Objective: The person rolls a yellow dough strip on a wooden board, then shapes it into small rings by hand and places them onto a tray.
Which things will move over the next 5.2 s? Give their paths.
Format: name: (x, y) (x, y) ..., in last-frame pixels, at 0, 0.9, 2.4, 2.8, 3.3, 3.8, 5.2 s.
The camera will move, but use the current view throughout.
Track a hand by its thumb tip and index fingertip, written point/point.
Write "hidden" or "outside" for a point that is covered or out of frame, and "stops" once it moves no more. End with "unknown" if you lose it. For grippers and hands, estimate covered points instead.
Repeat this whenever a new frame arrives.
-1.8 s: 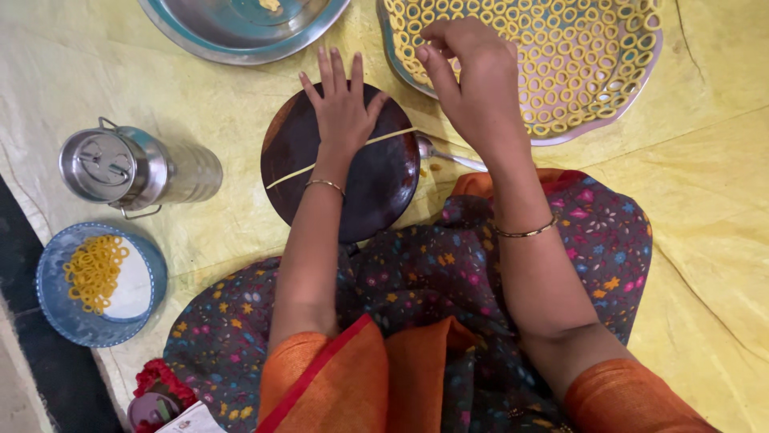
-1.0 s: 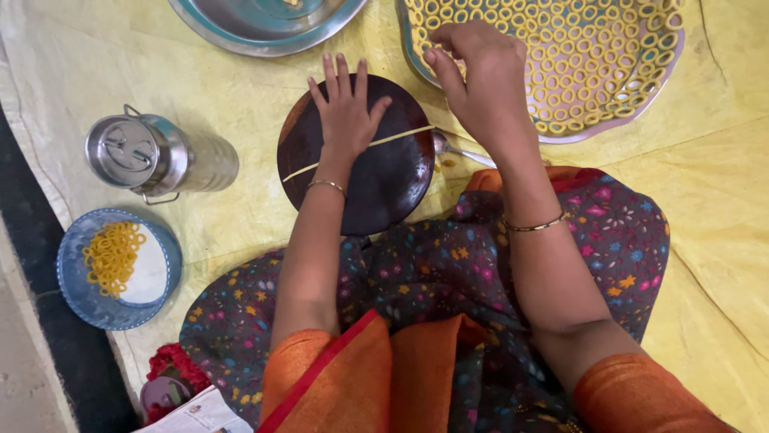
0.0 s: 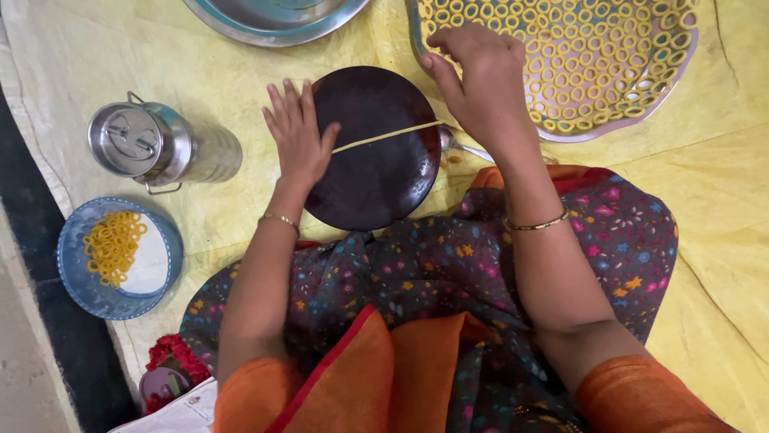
thin yellow dough strip: (368, 141) (354, 146) (357, 139) (361, 157) (357, 146) (360, 167) (361, 147)
left hand: (342, 125)/(308, 81) (390, 160)/(368, 107) (338, 121)/(301, 79) (360, 176)/(337, 124) (355, 137)/(326, 88) (403, 180)/(382, 128) (412, 93)/(382, 49)
right hand: (426, 56)/(434, 44) (416, 64)/(425, 53) (412, 72)/(419, 64) (409, 74)/(417, 66) (409, 80)/(417, 69) (409, 80)/(419, 69) (413, 71)/(422, 62)

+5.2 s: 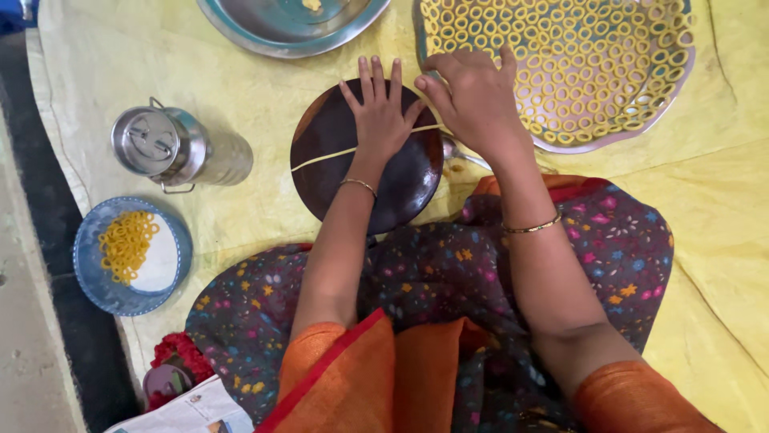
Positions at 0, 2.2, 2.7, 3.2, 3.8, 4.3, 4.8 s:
thin yellow dough strip: (367, 146) (378, 93) (378, 93) (378, 93) (378, 93) (378, 93) (377, 196)
left hand: (424, 102)/(397, 60) (388, 86)/(371, 72) (415, 96)/(405, 84) (440, 168)/(437, 159) (464, 240)/(463, 234) (401, 194)/(392, 188) (390, 175)/(383, 160)

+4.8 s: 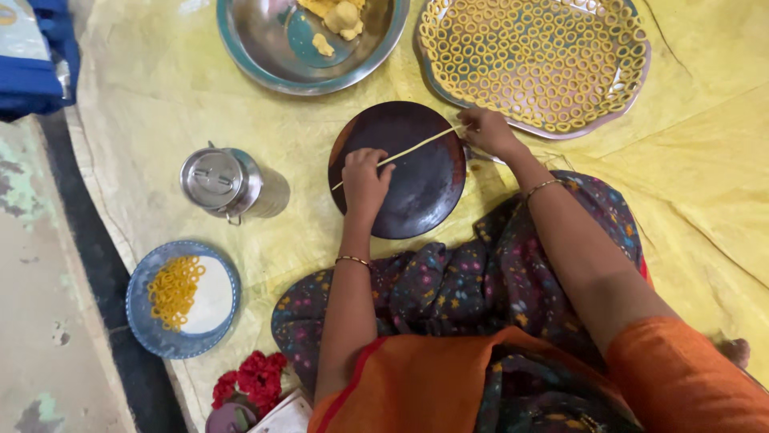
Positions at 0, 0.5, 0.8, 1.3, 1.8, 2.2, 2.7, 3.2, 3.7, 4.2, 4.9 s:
thin yellow dough strip: (399, 155) (411, 138) (410, 139) (401, 139) (403, 144) (427, 125) (462, 90) (458, 106) (424, 114) (418, 115) (442, 115)
left hand: (392, 168)/(384, 154) (369, 168)/(360, 145) (367, 160)/(363, 155) (364, 164)/(359, 163) (348, 166)/(337, 163) (467, 160)/(451, 115) (481, 125)/(468, 77) (484, 139)/(475, 94) (493, 166)/(487, 120) (461, 104)/(438, 65) (468, 101)/(447, 62)
right hand: (465, 135)/(461, 118) (488, 115)/(488, 110) (486, 116)/(485, 110) (475, 113)/(475, 106) (477, 114)/(478, 107) (486, 105)/(488, 99) (485, 108)/(486, 104) (487, 102)/(489, 100) (506, 82)/(507, 82) (508, 83)/(510, 82) (498, 90)/(504, 87)

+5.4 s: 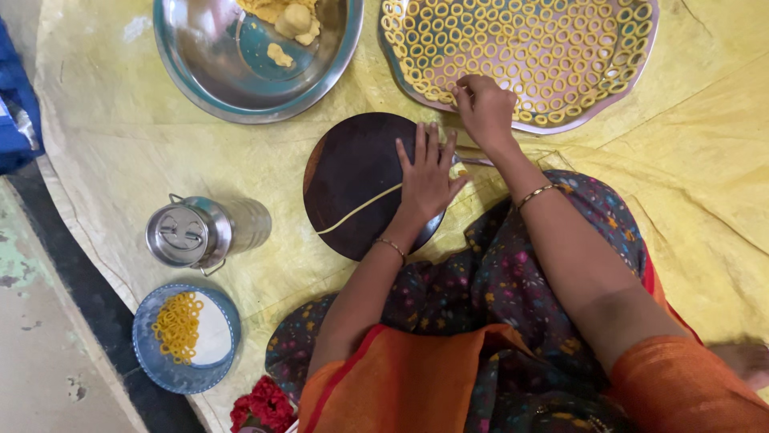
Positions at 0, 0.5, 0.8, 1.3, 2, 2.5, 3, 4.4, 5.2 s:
thin yellow dough strip: (387, 192) (368, 178) (383, 188) (366, 180) (367, 178) (381, 193) (376, 190) (362, 163) (379, 179)
left hand: (468, 176)/(450, 132) (446, 117)/(420, 74) (471, 167)/(454, 128) (428, 129)/(402, 90) (411, 126)/(382, 90) (441, 176)/(416, 134) (410, 166)/(384, 127) (264, 176)/(281, 179) (262, 180)/(278, 175)
right hand: (455, 90)/(461, 86) (457, 91)/(462, 88) (455, 90)/(460, 88) (456, 91)/(459, 91) (452, 90)/(456, 91) (453, 89)/(455, 90) (451, 88)/(455, 90) (368, 163)/(360, 127) (339, 211)/(333, 163)

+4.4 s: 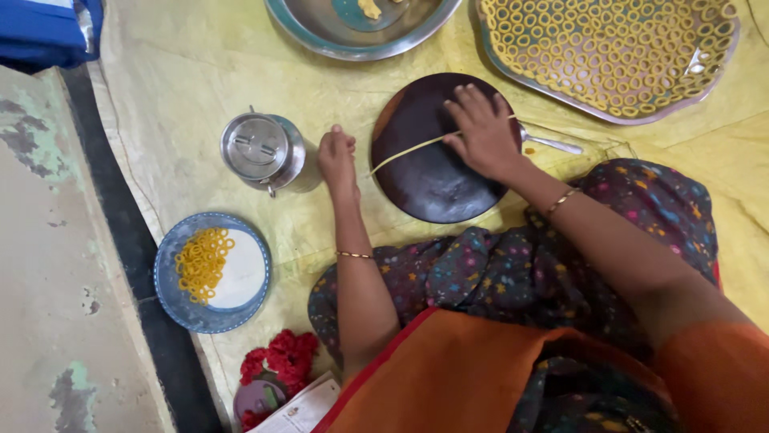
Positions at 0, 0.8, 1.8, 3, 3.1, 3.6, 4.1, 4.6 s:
thin yellow dough strip: (440, 138) (450, 159) (446, 162) (443, 144) (440, 136) (436, 135) stops
right hand: (446, 140)/(450, 103) (400, 181)/(407, 133) (372, 189)/(376, 143) (376, 162)/(383, 115) (373, 144)/(383, 98) (381, 186)/(379, 139) (375, 206)/(371, 162) (387, 220)/(381, 176)

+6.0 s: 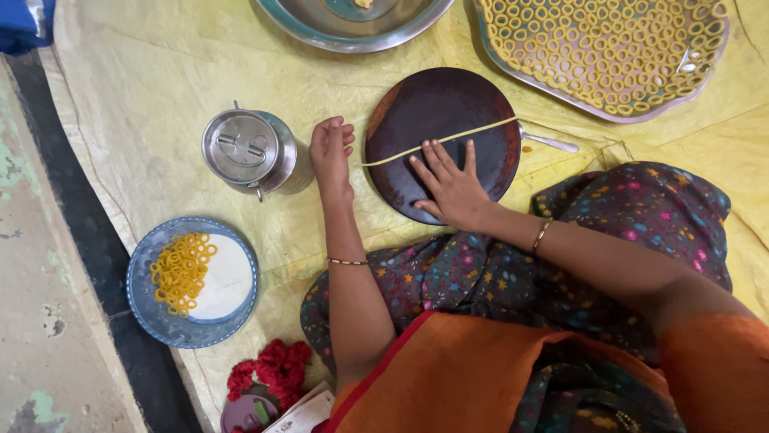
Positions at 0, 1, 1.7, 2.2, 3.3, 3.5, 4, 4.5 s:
right hand: (414, 204)/(414, 157) (415, 174)/(420, 125) (433, 178)/(439, 128) (456, 204)/(457, 155) (456, 188)/(459, 138) (458, 191)/(460, 142) (478, 183)/(483, 134) (473, 174)/(482, 125)

